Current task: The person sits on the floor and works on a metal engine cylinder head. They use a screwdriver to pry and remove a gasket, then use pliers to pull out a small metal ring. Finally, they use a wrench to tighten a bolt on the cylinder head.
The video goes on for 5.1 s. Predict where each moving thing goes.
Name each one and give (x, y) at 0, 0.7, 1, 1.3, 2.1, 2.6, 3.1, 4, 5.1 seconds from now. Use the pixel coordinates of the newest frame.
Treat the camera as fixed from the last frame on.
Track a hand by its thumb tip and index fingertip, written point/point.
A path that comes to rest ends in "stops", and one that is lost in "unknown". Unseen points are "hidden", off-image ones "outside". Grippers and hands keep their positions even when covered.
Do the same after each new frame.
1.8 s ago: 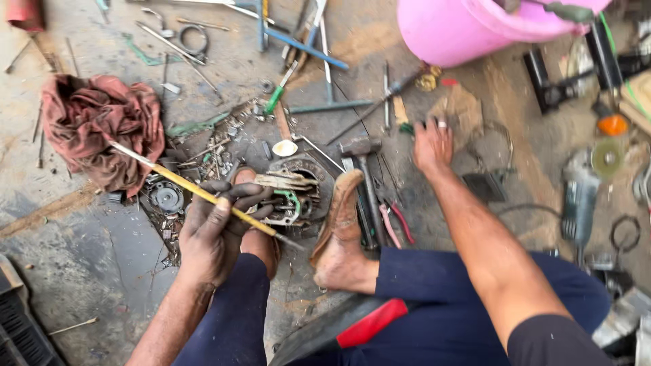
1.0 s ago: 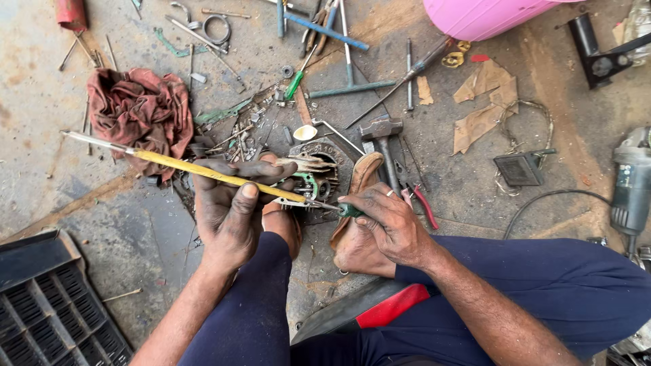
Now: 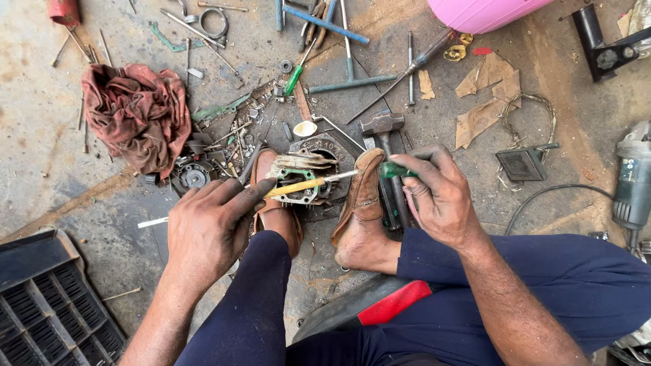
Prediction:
yellow-sleeved screwdriver shaft: (254, 197) (272, 204) (271, 203) (271, 204) (263, 219) (274, 226) (292, 230) (378, 236) (363, 205)
green screwdriver handle: (401, 169) (399, 178) (401, 177) (396, 181) (375, 214) (373, 223) (381, 236) (438, 295) (424, 254)
metal cylinder head with green gasket: (303, 179) (303, 179) (303, 179) (303, 179) (303, 179) (303, 179) (303, 179) (307, 176) (299, 163)
left hand: (252, 217)/(268, 179) (259, 225)/(280, 191) (259, 224)/(280, 190) (265, 222)/(280, 190) (263, 236)/(281, 207) (268, 244)/(287, 219) (285, 240)/(300, 226) (304, 212)/(305, 139) (300, 187)/(288, 137)
right hand: (402, 178)/(396, 156) (403, 187)/(387, 165) (401, 185)/(388, 166) (396, 189)/(383, 169) (370, 226)/(368, 207) (377, 226)/(365, 202) (384, 207)/(373, 235) (422, 295)/(411, 261) (409, 257)/(395, 221)

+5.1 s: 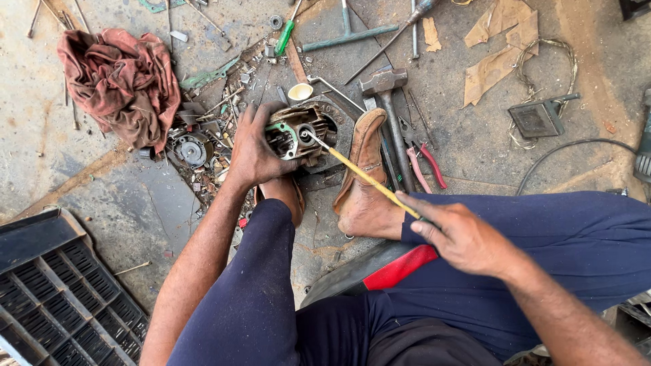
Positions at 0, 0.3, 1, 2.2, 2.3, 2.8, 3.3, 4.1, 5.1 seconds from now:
yellow-sleeved screwdriver shaft: (366, 177) (369, 173) (373, 170) (354, 166) (354, 167) (348, 162) (357, 162) (371, 161) (386, 158)
green screwdriver handle: (431, 225) (442, 213) (452, 201) (431, 193) (430, 193) (420, 186) (438, 181) (452, 179) (457, 179)
metal cylinder head with green gasket: (296, 135) (296, 137) (294, 138) (279, 141) (279, 142) (279, 142) (281, 145) (291, 142) (302, 144)
left hand: (299, 161)/(283, 107) (297, 165)/(281, 109) (295, 168)/(281, 109) (285, 168)/(262, 116) (286, 170)/(262, 117) (290, 169)/(262, 117) (292, 168)/(266, 116) (296, 162)/(272, 111) (314, 168)/(285, 112)
right hand: (416, 229)/(400, 192) (427, 224)/(404, 182) (432, 209)/(403, 175) (419, 202)/(397, 173) (417, 201)/(397, 173) (407, 192)/(391, 170) (448, 200)/(406, 169) (436, 188)/(412, 166) (448, 185)/(428, 165)

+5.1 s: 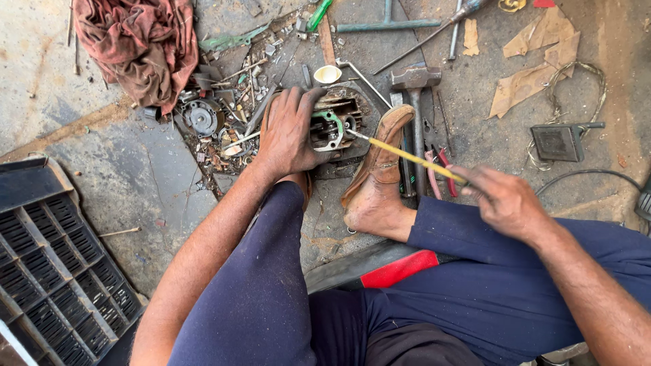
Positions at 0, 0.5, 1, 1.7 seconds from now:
yellow-sleeved screwdriver shaft: (407, 156) (410, 140) (409, 138) (432, 132)
right hand: (464, 191)/(449, 168) (511, 165)/(465, 139) (470, 151)/(468, 137) (527, 158)/(528, 144)

